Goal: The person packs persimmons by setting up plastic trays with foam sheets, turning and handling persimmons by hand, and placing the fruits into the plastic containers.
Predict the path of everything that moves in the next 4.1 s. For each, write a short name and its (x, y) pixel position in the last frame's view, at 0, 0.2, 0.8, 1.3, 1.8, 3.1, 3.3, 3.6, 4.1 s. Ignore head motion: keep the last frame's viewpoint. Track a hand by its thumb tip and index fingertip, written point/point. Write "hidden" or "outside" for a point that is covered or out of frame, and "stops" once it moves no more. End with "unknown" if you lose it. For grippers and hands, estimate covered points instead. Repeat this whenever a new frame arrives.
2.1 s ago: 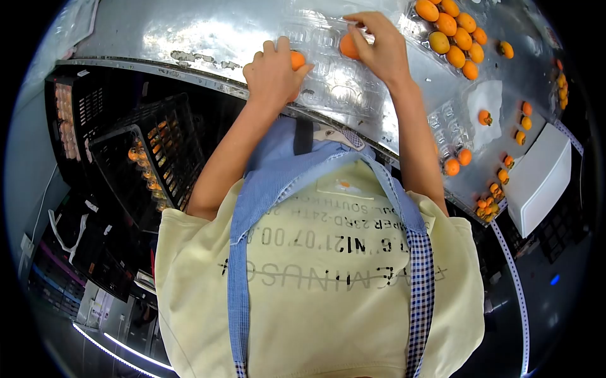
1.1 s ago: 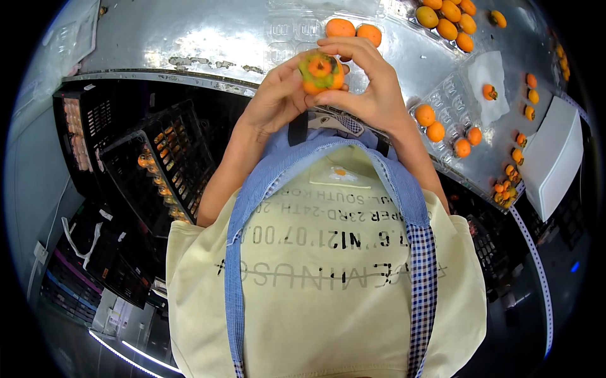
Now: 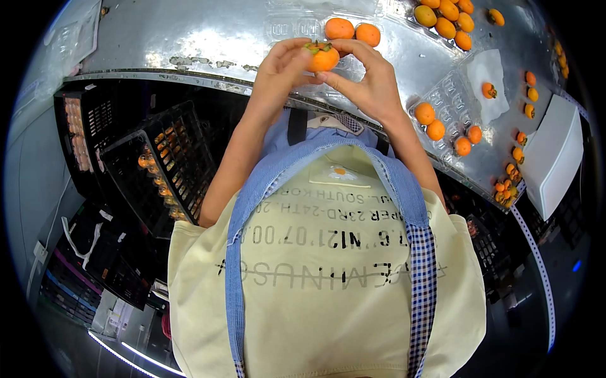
orange persimmon with green calyx: (322, 57) (322, 56) (315, 59) (314, 63) (345, 49) (310, 27) stops
reddish persimmon: hidden hidden hidden hidden hidden (273, 81) (273, 81) (273, 81) (294, 62)
left hand: (294, 44)/(312, 41) (315, 57)/(315, 41) (289, 45)/(327, 55) (288, 46)/(330, 63) (286, 47)/(314, 64) (250, 64)/(256, 60) (248, 64)/(253, 60) (242, 64)/(247, 61) (297, 85)/(285, 46)
right hand: (323, 76)/(335, 46) (324, 74)/(337, 46) (322, 79)/(331, 44) (321, 83)/(327, 46) (353, 54)/(341, 44) (305, 37)/(313, 16) (292, 52)/(296, 26) (280, 93)/(279, 67) (304, 61)/(295, 61)

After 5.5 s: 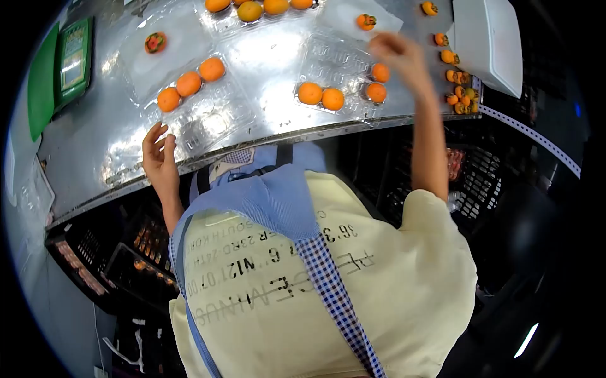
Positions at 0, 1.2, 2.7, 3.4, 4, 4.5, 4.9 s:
orange persimmon: (310, 93) (216, 84) (152, 116) stops
yellow-orange persimmon: (332, 98) (332, 98) (332, 98) (332, 99) (340, 87) (236, 106) (219, 111)
left hand: (171, 137)/(159, 124) (159, 140)/(146, 136) (158, 137)/(149, 131) (188, 130)/(184, 117) (195, 128)/(194, 116) (221, 122)/(212, 104) (211, 125)/(204, 105)
right hand: (381, 46)/(379, 38) (211, 104)/(211, 76) (153, 121)/(141, 98) (328, 107)/(337, 88) (357, 79)/(332, 79) (247, 85)/(227, 109) (221, 108)/(215, 103)

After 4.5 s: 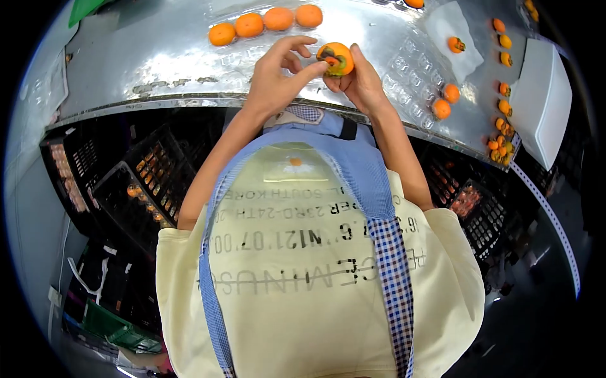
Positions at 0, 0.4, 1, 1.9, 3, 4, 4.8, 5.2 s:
yellow-orange persimmon: (334, 60) (316, 56) (304, 56) (312, 43) stops
red-orange persimmon: (451, 93) (451, 93) (451, 93) (451, 93) (453, 93) (373, 63) (560, 130) hidden
left hand: (316, 67)/(312, 45) (307, 64)/(303, 42) (295, 61)/(297, 43) (242, 67)/(243, 59) (260, 68)/(262, 60) (342, 65)/(347, 54) (330, 55)/(339, 56) unknown
right hand: (357, 45)/(322, 57) (324, 53)/(313, 47) (307, 75)/(313, 42) (317, 55)/(318, 30) (448, 82)/(465, 81) (376, 79)/(390, 50) (563, 135)/(555, 119) (448, 115)/(456, 100)

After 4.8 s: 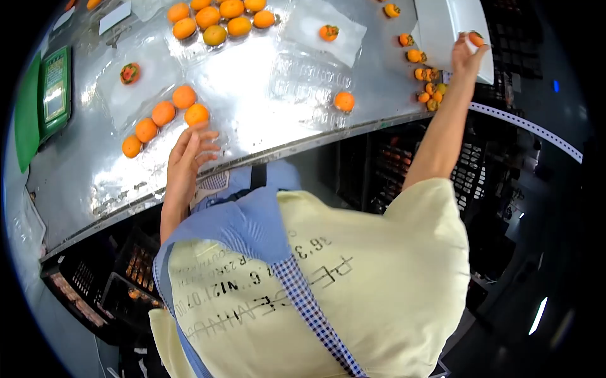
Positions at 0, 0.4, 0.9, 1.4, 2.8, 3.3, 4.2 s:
small orange persimmon: (344, 101) (344, 100) (362, 92) (309, 118) hidden hidden hidden
persimmon with dark leafy calyx: (329, 33) (329, 33) (329, 33) (329, 33) (398, 48) (384, 35) hidden
clear plastic clamshell tray: (312, 87) (312, 87) (320, 82) (282, 88) (271, 87) (281, 98) (321, 107)
right hand: (480, 41)/(463, 31) (347, 105)/(348, 86) (363, 94)/(360, 89) (319, 118)/(314, 108) (403, 45)/(391, 45) (335, 135)/(335, 87) (354, 111)/(348, 101)

